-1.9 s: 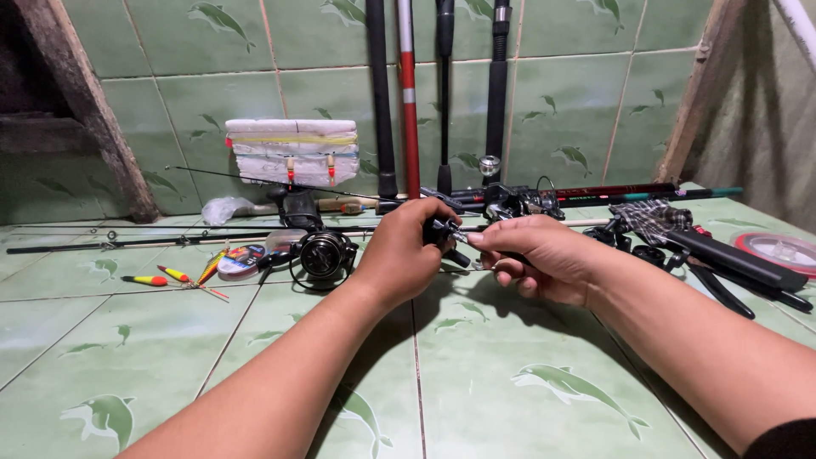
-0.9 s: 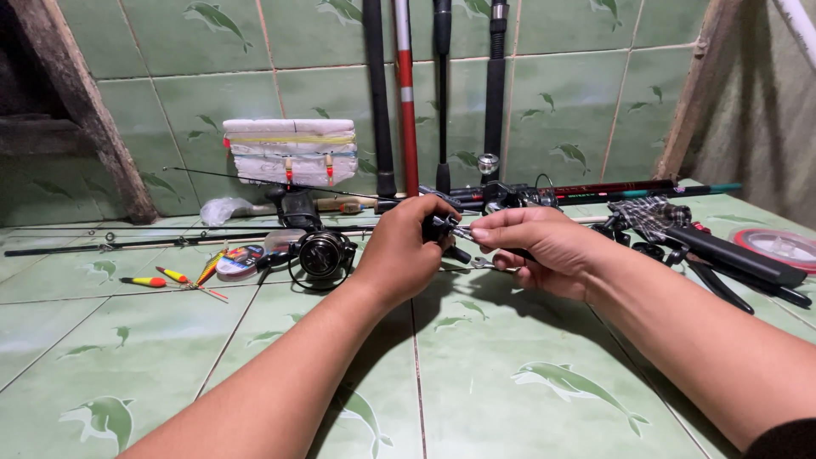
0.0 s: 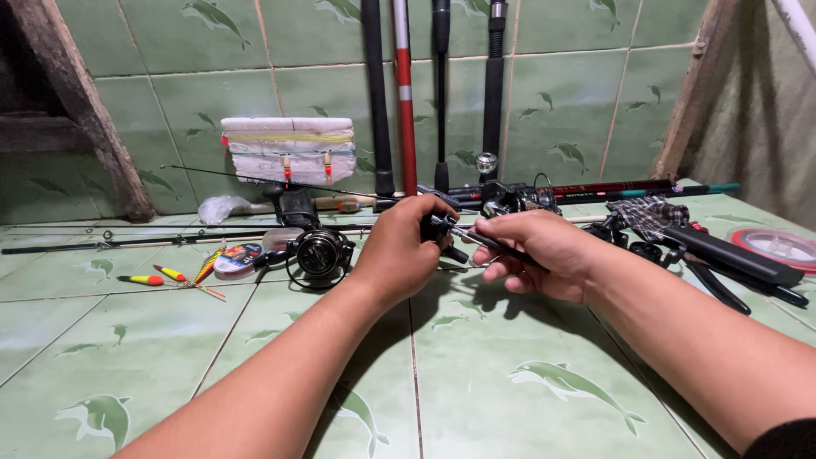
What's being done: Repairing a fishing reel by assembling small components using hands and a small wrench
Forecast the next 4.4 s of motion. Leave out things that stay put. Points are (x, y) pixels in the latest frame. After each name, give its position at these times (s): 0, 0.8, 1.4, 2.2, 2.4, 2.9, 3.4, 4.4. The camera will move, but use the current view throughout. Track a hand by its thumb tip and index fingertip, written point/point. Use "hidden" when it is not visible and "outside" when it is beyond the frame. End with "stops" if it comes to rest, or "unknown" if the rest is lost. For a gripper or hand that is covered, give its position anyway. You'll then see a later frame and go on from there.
black and red spinning reel: (437, 231) (436, 232) (431, 233) (434, 272) (430, 271) (433, 266) (453, 256) (453, 256)
small black-handled screwdriver: (497, 247) (497, 250) (497, 251) (485, 236) (495, 248) (519, 281) (509, 290) hidden
left hand: (450, 244)/(457, 219) (449, 243)/(458, 220) (439, 244)/(447, 218) (448, 241)/(444, 238) (455, 221)/(455, 220) (440, 202)/(445, 218) (458, 209)/(461, 230) (653, 241)/(656, 256)
right hand: (483, 224)/(473, 235) (479, 227)/(465, 236) (476, 235)/(468, 232) (479, 230)/(472, 210) (469, 242)/(459, 219) (479, 258)/(472, 253) (476, 230)/(468, 217) (677, 228)/(682, 236)

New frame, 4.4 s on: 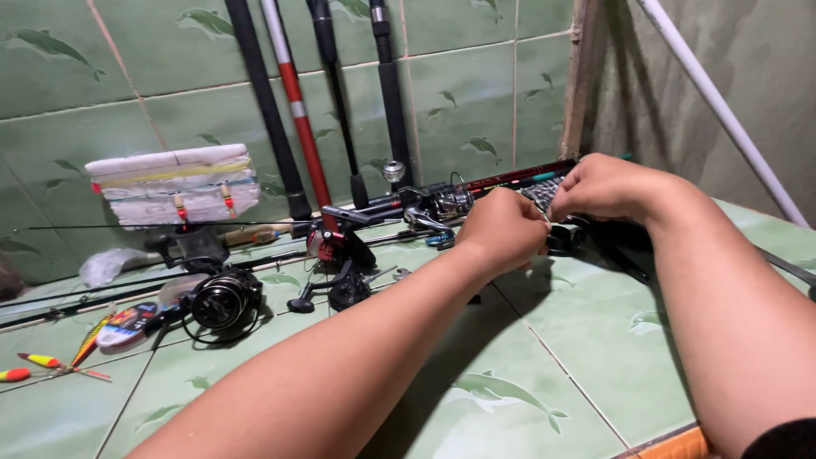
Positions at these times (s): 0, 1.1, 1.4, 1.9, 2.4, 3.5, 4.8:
black and red spinning reel: (340, 259) (323, 301) (331, 295) (344, 304) (339, 296) (325, 282) (317, 273)
small black-handled screwdriver: hidden (402, 315) (400, 262) (399, 272) (399, 281) (406, 272) (389, 260)
left hand: (535, 234)/(541, 248) (326, 277)/(330, 284) (348, 306)/(340, 288) (375, 314)/(359, 289) (368, 296)/(354, 276) (375, 292)/(362, 255) (371, 278)/(356, 243)
right hand: (562, 215)/(568, 222) (410, 309)/(406, 307) (396, 265)/(390, 267) (404, 284)/(407, 292) (404, 277)/(399, 290) (399, 261)/(396, 282) (391, 247)/(391, 261)

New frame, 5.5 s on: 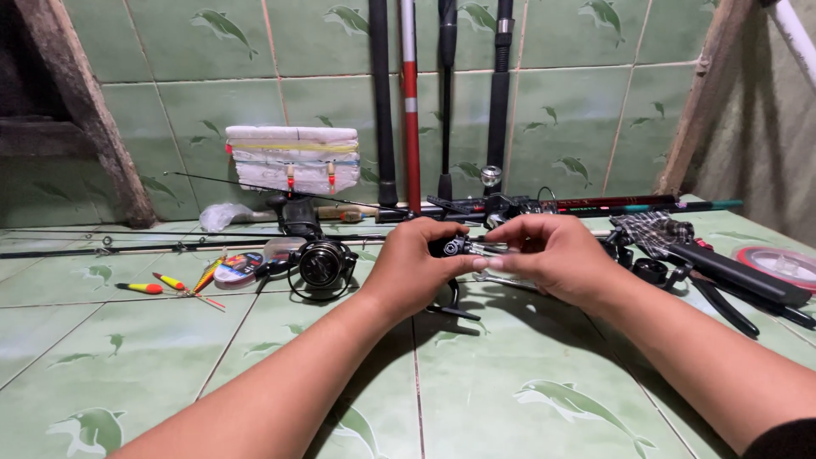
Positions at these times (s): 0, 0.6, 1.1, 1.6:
right hand: (494, 264)/(492, 240) (497, 239)/(491, 247) (502, 243)/(496, 254) (493, 260)/(488, 246)

